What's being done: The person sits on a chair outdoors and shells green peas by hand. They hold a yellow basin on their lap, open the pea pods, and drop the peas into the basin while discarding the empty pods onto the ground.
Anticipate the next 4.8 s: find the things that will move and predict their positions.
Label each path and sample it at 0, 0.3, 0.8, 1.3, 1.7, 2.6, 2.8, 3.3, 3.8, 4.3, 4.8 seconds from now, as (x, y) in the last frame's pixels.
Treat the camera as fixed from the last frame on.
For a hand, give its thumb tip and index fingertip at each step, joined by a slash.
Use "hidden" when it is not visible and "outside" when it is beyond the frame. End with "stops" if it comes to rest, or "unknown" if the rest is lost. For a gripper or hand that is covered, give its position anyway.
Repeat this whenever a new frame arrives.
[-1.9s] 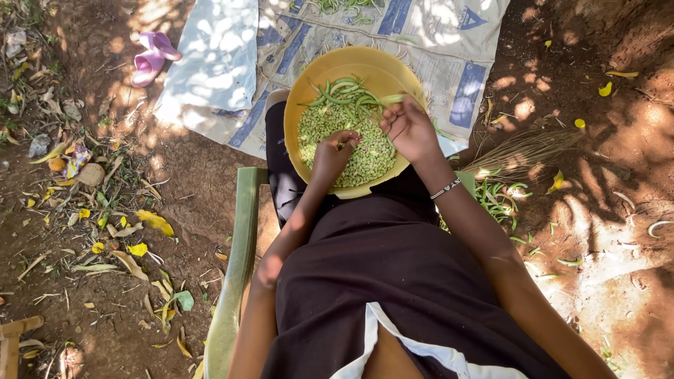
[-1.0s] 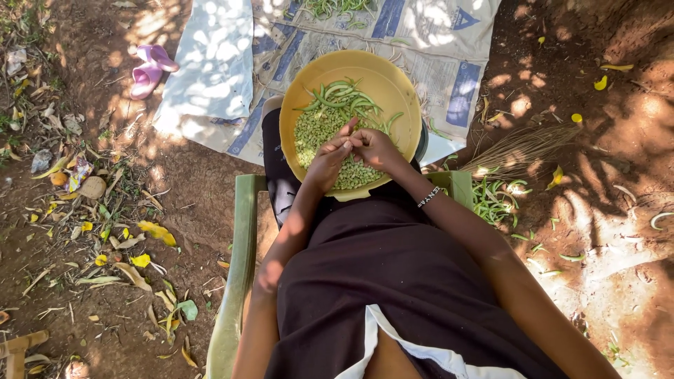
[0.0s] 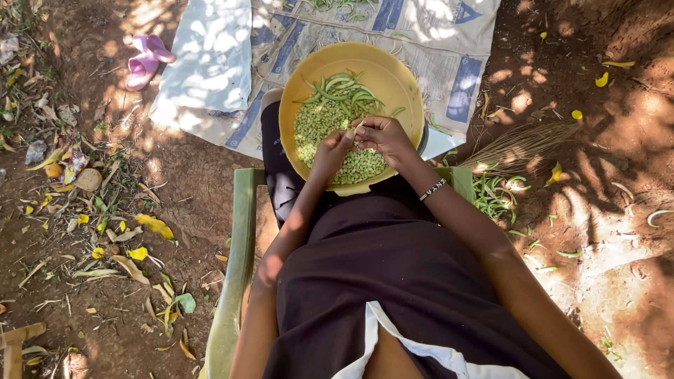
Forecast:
green pea pod: (357, 127) (355, 130) (355, 129) (357, 131) (355, 133) (354, 134) (355, 137) (354, 137) (355, 141) (351, 134) (384, 114)
left hand: (349, 133)/(356, 138) (351, 134)/(354, 148) (351, 134)/(354, 149) (355, 135)/(362, 151) (351, 132)/(360, 154) (346, 133)/(356, 149) (355, 139)/(356, 148) (357, 138)/(352, 140) (352, 134)/(356, 140) (339, 130)/(344, 135) (324, 121)/(346, 128)
right hand: (356, 128)/(353, 124) (356, 131)/(350, 125) (357, 132)/(350, 126) (359, 135)/(350, 125) (358, 139)/(350, 129) (356, 129)/(354, 126) (356, 127)/(355, 128) (352, 130)/(352, 131) (352, 132)/(355, 124) (358, 130)/(356, 125) (391, 113)/(390, 107)

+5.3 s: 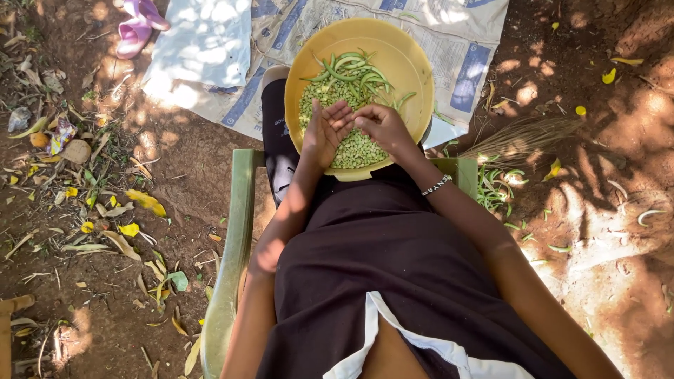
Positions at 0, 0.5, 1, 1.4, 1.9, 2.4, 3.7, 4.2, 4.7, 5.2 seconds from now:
green pea pod: hidden hidden hidden hidden hidden hidden (392, 122) (392, 122) (377, 120) (358, 119)
left hand: (313, 100)/(345, 103) (291, 105)/(313, 98) (293, 105)/(315, 100) (295, 104)/(316, 100) (296, 104)/(318, 101) (296, 105)/(317, 102) (349, 132)/(363, 126) (370, 136)/(368, 152) (353, 122)/(359, 120) (367, 130)/(359, 111)
right hand: (355, 120)/(354, 116) (346, 130)/(343, 136) (345, 137)/(345, 137) (351, 117)/(350, 113) (337, 133)/(338, 131) (365, 108)/(364, 93) (496, 131)/(489, 141) (520, 175)/(520, 171) (393, 133)/(388, 128) (369, 108)/(364, 104)

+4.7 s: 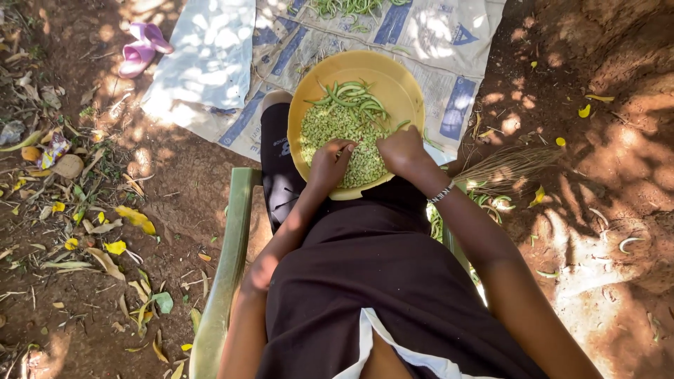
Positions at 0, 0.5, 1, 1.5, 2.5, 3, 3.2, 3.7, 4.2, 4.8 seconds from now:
green pea pod: (373, 142) (356, 139) (361, 139) (365, 145) (362, 143) (356, 143) (359, 144) (356, 146) (371, 136) (358, 146)
left hand: (351, 142)/(357, 141) (365, 150)/(357, 132) (358, 148)/(363, 138) (357, 146)/(362, 144) (357, 143)/(356, 157) (350, 137)/(350, 144) (353, 139)/(352, 143) (347, 138)/(346, 156) (355, 146)/(355, 139) (353, 146)/(347, 118)
right hand: (388, 155)/(383, 150) (367, 129)/(362, 126) (363, 131)/(359, 133) (370, 127)/(362, 143) (358, 143)/(357, 140) (362, 137)/(364, 133) (365, 137)/(366, 135) (359, 145)/(365, 140) (378, 133)/(379, 126) (353, 144)/(352, 134)

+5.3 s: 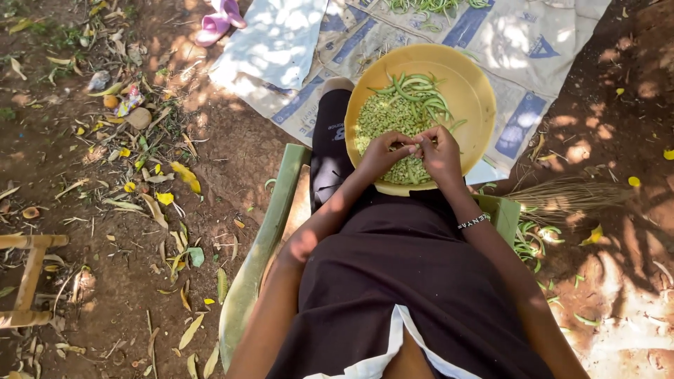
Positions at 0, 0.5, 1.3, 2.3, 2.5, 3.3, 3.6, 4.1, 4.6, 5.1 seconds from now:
green pea pod: (417, 144) (419, 151) (414, 144) (407, 144) (408, 144) (418, 157) (435, 162) (473, 172) (531, 187) hidden
left hand: (416, 148)/(414, 143) (416, 155)/(414, 153) (396, 133)/(395, 130) (409, 138)/(411, 147) (408, 140)/(412, 142) (384, 126)/(390, 124) (381, 125)/(388, 123) (388, 128)/(394, 126) (388, 130)/(395, 128) (380, 126)/(385, 123)
right hand: (421, 133)/(420, 140) (420, 135)/(422, 136) (413, 138)/(415, 137) (410, 143)/(406, 155) (415, 141)/(411, 147) (423, 155)/(434, 150) (395, 170)/(393, 167) (412, 177)/(416, 171) (486, 169)/(460, 154) (372, 194)/(364, 193)

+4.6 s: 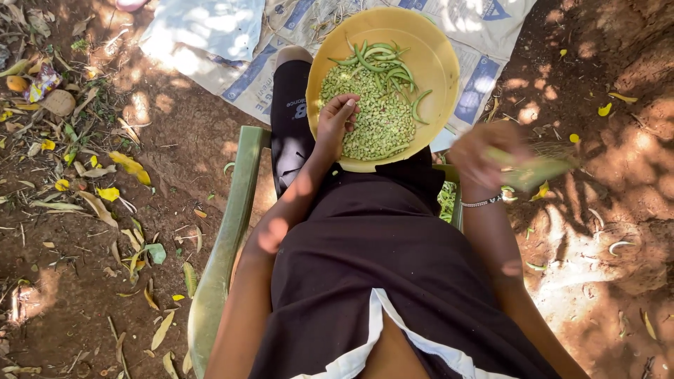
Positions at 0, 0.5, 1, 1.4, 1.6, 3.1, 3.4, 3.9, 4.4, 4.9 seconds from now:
green pea pod: hidden hidden hidden hidden hidden (382, 124) (385, 127) (386, 120) (395, 112) (401, 89)
left hand: (352, 102)/(359, 99) (342, 98)/(348, 94) (339, 95)/(343, 91) (358, 104)/(365, 102) (368, 109)/(375, 107) (379, 124)/(379, 124) (378, 121)/(380, 122) (377, 122)/(374, 126) (371, 120)/(371, 125) (374, 117)/(370, 116)
right hand: (458, 141)/(432, 126) (340, 173)/(332, 172) (370, 127)/(359, 120) (388, 156)/(387, 148) (387, 153)/(384, 148) (389, 121)/(384, 129) (391, 121)/(388, 132) (394, 114)/(390, 120) (413, 94)/(408, 94) (410, 92)/(407, 92)

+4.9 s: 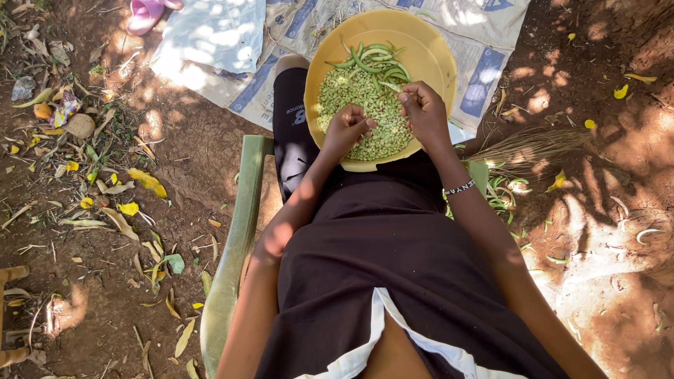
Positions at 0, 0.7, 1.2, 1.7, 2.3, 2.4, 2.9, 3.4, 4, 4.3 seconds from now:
green pea pod: (394, 89) (385, 102) (391, 106) (396, 144) hidden hidden hidden hidden hidden hidden
curved green pea pod: (415, 101) (415, 101) (415, 101) (415, 101) hidden hidden hidden (384, 115) stops
left hand: (370, 119)/(366, 119) (366, 110)/(372, 123) (371, 116)/(376, 122) (370, 113)/(380, 121) (360, 107)/(374, 117) (362, 107)/(374, 118) (363, 107)/(374, 118) (377, 122)/(379, 108) (377, 125)/(379, 115) (376, 123)/(379, 119)
right hand: (403, 92)/(400, 92) (393, 98)/(388, 103) (395, 112)/(385, 104) (426, 116)/(415, 117) (409, 113)/(408, 110) (415, 122)/(415, 118) (419, 112)/(420, 111) (400, 121)/(391, 114) (382, 114)/(379, 111) (390, 112)/(381, 112)

